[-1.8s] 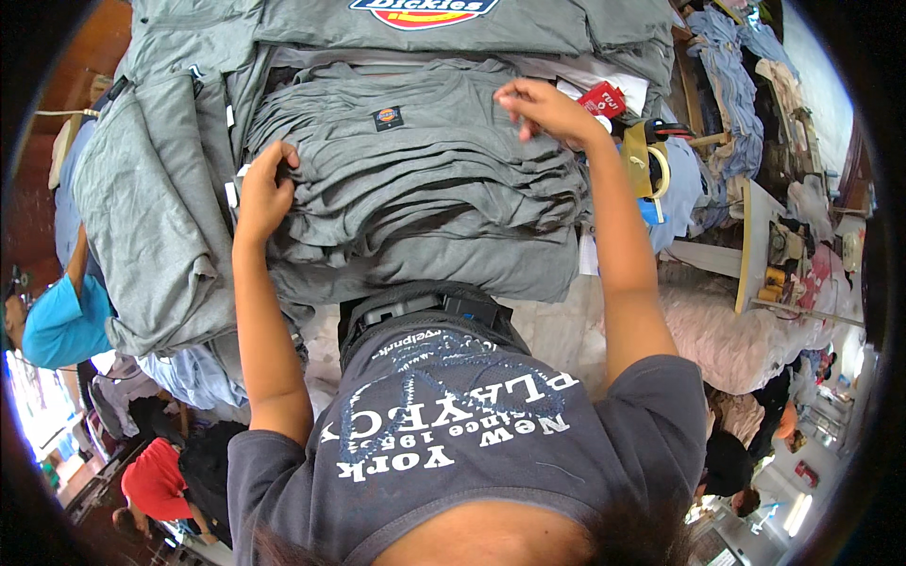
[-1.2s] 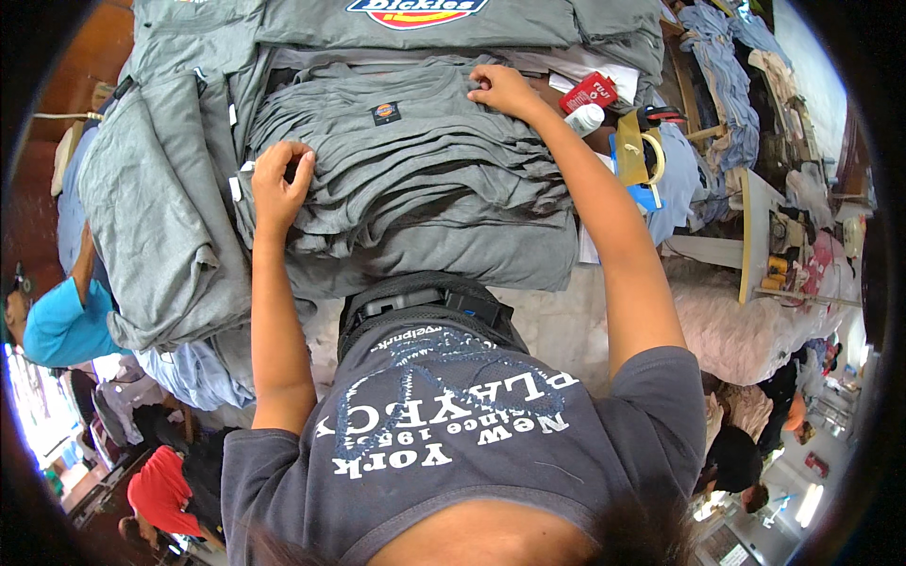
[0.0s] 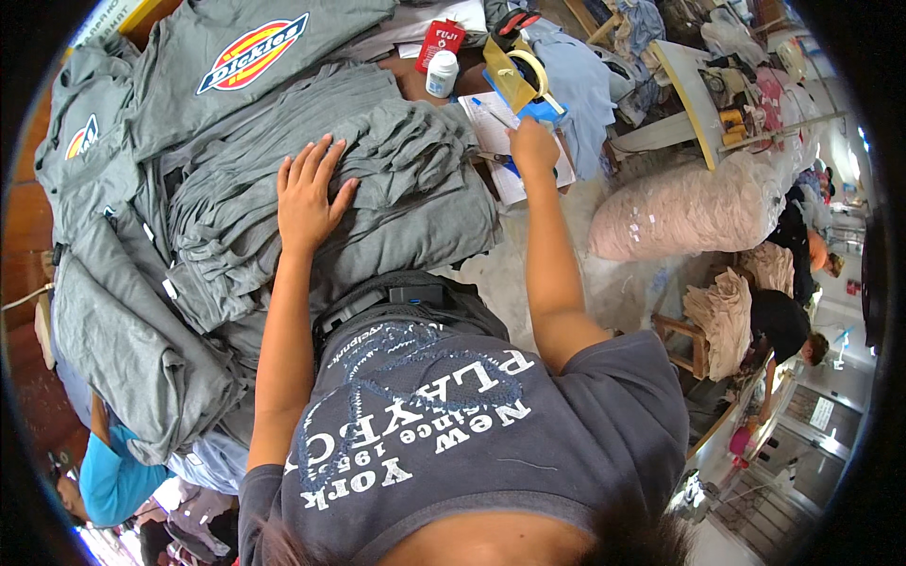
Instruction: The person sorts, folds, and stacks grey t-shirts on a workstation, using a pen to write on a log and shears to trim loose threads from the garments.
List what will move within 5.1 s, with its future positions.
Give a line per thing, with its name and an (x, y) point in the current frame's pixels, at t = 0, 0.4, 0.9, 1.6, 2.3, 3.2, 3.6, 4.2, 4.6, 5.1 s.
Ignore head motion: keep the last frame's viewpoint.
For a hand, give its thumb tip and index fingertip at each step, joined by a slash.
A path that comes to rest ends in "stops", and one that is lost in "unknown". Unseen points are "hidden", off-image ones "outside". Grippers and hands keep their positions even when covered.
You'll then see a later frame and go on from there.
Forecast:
blue and white pen: (494, 115) (521, 99) (513, 101) (517, 98) (515, 99) hidden hidden hidden hidden hidden
thick stack of grey t-shirts: (337, 191) (337, 191) (337, 191) (337, 191) (337, 191) (337, 191) (333, 193) (324, 204) stops
right hand: (509, 132)/(523, 131) (511, 84)/(508, 86) (475, 87)/(488, 102) (479, 86)/(493, 102) (480, 86)/(494, 101) (361, 84)/(365, 52) (377, 104)/(371, 77) (355, 95)/(355, 81) (369, 110)/(355, 100) (350, 81)/(352, 65)

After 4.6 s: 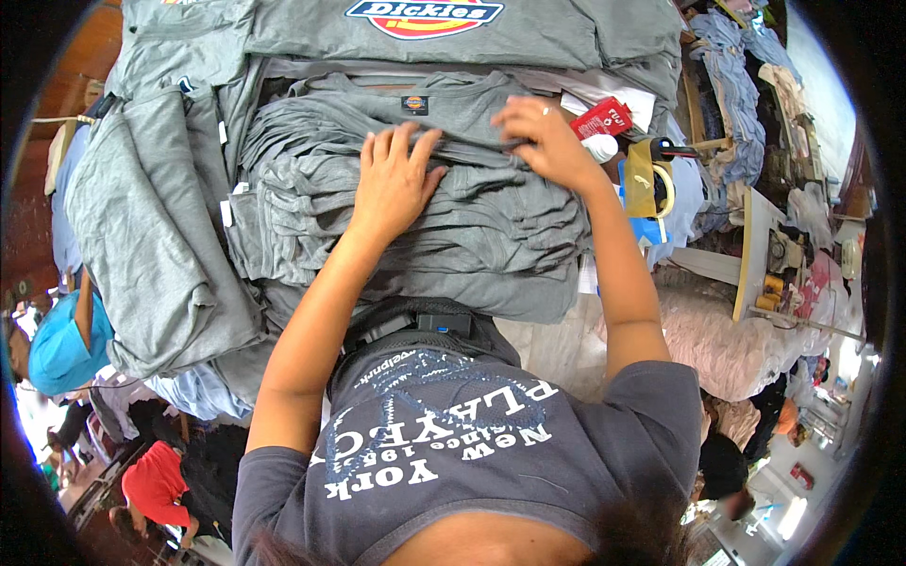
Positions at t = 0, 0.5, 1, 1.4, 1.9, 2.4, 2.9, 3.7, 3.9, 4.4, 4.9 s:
left hand: (445, 166)/(435, 134) (439, 176)/(436, 144) (465, 169)/(478, 138) (478, 177)/(487, 148) (418, 137)/(398, 127) (409, 164)/(383, 152) (416, 155)/(393, 147) (432, 181)/(437, 143) (446, 182)/(441, 149) (443, 184)/(445, 157) (455, 180)/(463, 135)
right hand: (516, 144)/(510, 127) (504, 95)/(512, 80) (511, 151)/(512, 134) (477, 91)/(482, 73) (448, 158)/(431, 154) (461, 97)/(457, 78) (458, 94)/(461, 83) (469, 126)/(471, 116) (469, 134)/(466, 126) (487, 100)/(494, 93) (503, 103)/(512, 92)

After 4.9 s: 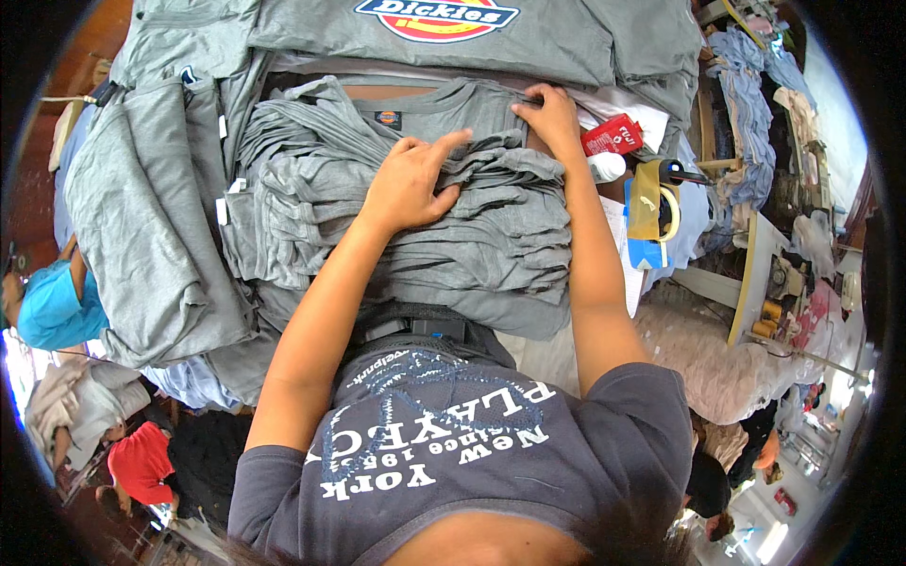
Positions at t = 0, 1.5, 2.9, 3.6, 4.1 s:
right hand: (511, 111)/(522, 99) (492, 126)/(487, 124) (505, 110)/(511, 95) (494, 98)/(497, 92) (487, 107)/(485, 99)

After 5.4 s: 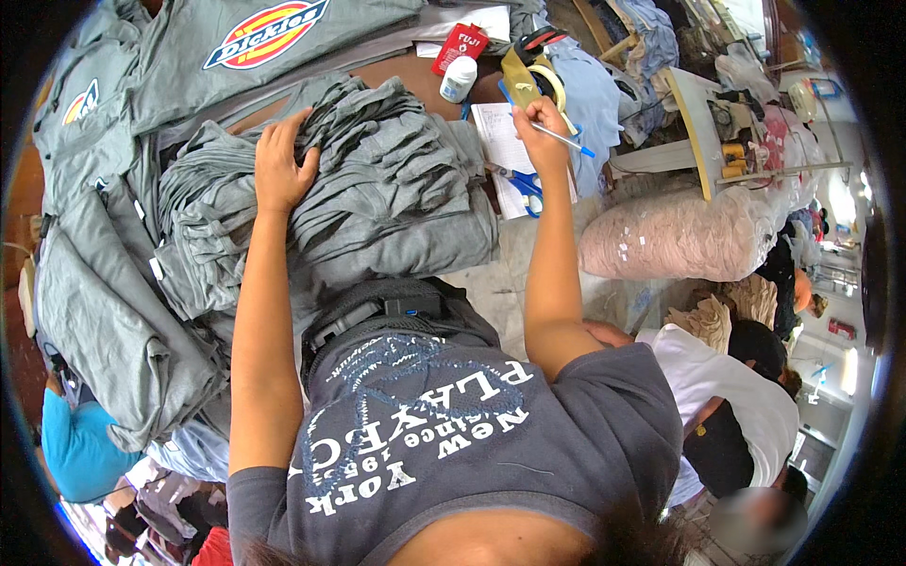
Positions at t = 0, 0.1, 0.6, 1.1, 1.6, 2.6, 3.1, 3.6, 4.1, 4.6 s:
blue and white pen: (561, 139) (540, 128) (522, 113) (531, 114) (605, 64) hidden hidden hidden hidden hidden
thick stack of grey t-shirts: (333, 195) (333, 195) (333, 195) (333, 195) (333, 195) (302, 193) (338, 218) (319, 202) stops
left hand: (315, 150)/(311, 112) (314, 150)/(309, 112) (313, 149)/(307, 112) (314, 146)/(310, 108) (315, 143)/(309, 105) (268, 270)/(238, 258) (230, 164)/(193, 146) (259, 229)/(244, 203) (267, 217)/(240, 193) (213, 322)/(171, 300)
right hand: (513, 111)/(517, 118) (507, 99)/(503, 106) (494, 95)/(501, 116) (509, 91)/(499, 107) (589, 38)/(575, 58) (395, 220)/(383, 177) (361, 84)/(359, 45) unknown

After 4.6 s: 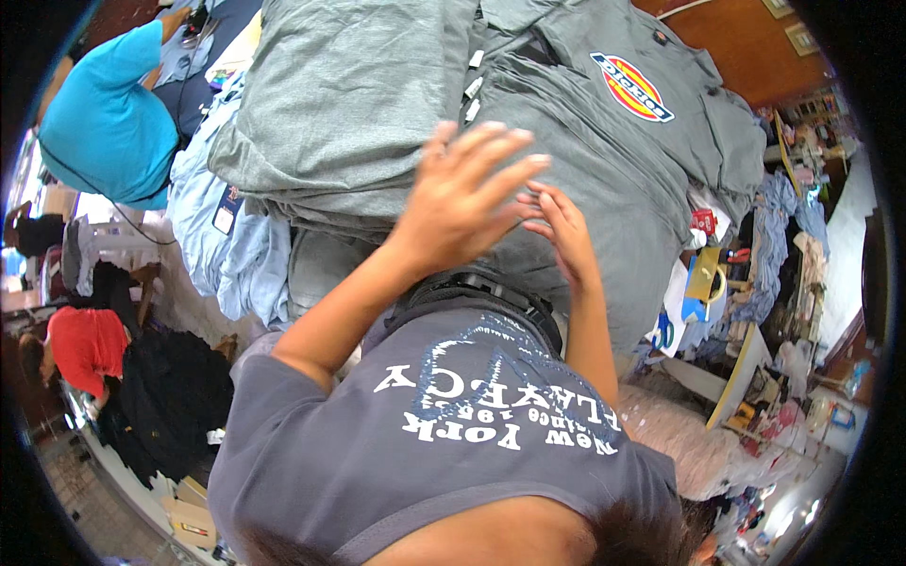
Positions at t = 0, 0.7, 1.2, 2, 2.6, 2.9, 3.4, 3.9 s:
folded grey t-shirt bundle: (347, 102) (338, 103) (353, 107) (342, 101) (465, 41) (603, 185) (663, 294) (706, 196)
left hand: (520, 209)/(537, 162) (262, 190)/(221, 172) (231, 131)/(265, 127) (210, 164)/(221, 167) (507, 145)/(467, 71) (496, 184)/(532, 157) (463, 105)/(542, 73) outside
right hand: (544, 199)/(531, 187) (304, 166)/(299, 127) (471, 81)/(464, 88) (443, 125)/(471, 88) (587, 31)/(555, 9) (684, 299)/(683, 278) (769, 368)/(767, 347) (813, 294)/(809, 272)

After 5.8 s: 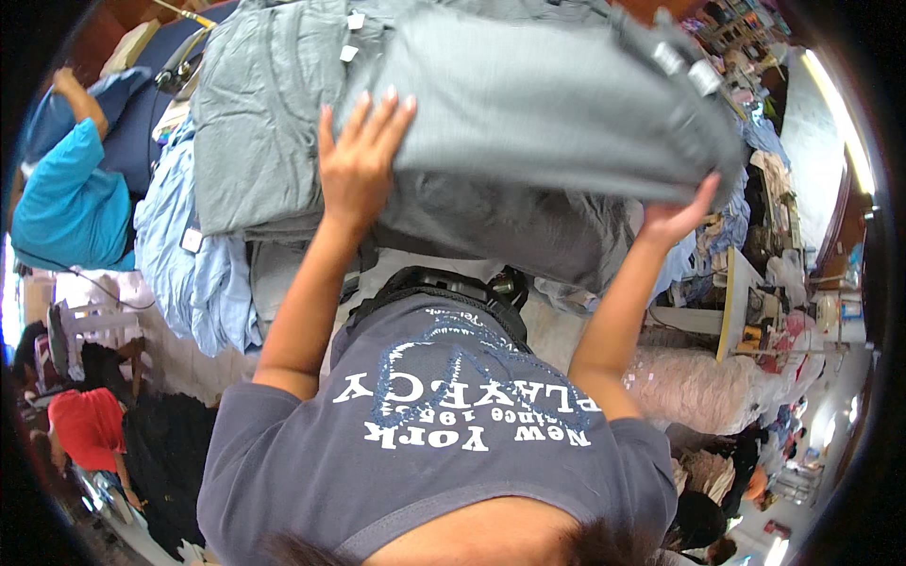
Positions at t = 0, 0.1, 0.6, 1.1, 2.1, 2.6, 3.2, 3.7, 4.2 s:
folded grey t-shirt bundle: (545, 110) (529, 162) (515, 171) (515, 171) (515, 171) (515, 171) (515, 171) hidden hidden
folded grey t-shirt bundle: (262, 120) (262, 120) (262, 120) (262, 120) (279, 103) (279, 74) (556, 20) (512, 165) (506, 160)
left hand: (375, 146)/(410, 106) (391, 198)/(416, 170) (477, 145)/(474, 111) (454, 100)/(429, 72) (291, 164)/(302, 117) unknown
right hand: (701, 180)/(698, 158) (641, 244)/(635, 229) (535, 214)/(537, 189) (573, 164)/(593, 139) (481, 184)/(472, 172) (356, 169)/(314, 196) (714, 42)/(699, 28) (635, 270)/(659, 274) (585, 140)/(602, 124)

